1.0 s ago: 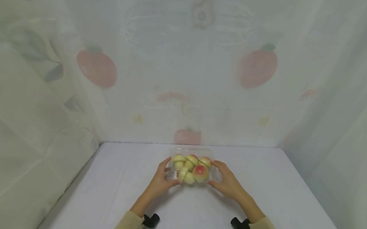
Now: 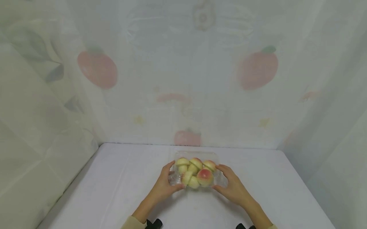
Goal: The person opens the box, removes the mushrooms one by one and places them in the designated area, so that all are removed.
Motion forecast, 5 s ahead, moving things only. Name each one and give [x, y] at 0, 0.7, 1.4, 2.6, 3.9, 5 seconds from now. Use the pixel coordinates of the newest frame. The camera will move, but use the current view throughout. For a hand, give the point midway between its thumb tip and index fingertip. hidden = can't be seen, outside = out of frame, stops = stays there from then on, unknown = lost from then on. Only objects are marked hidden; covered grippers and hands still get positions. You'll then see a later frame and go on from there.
right hand: [211, 178] [212, 180] [213, 181] [216, 180] [222, 185] [221, 190]

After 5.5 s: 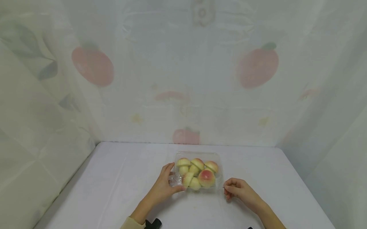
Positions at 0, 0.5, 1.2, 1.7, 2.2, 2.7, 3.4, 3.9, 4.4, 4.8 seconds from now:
right hand: [221, 190] [221, 190] [221, 189] [221, 188] [220, 179] [218, 177] [216, 178] [216, 177] stops

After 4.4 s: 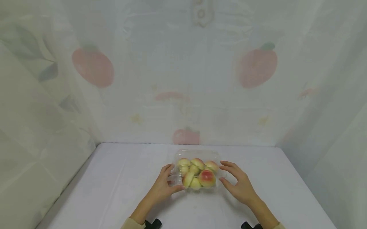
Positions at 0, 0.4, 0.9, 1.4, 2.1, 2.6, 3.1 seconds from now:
right hand: [216, 175] [217, 174] [219, 170] [219, 166] [219, 160] [220, 155] [220, 151]

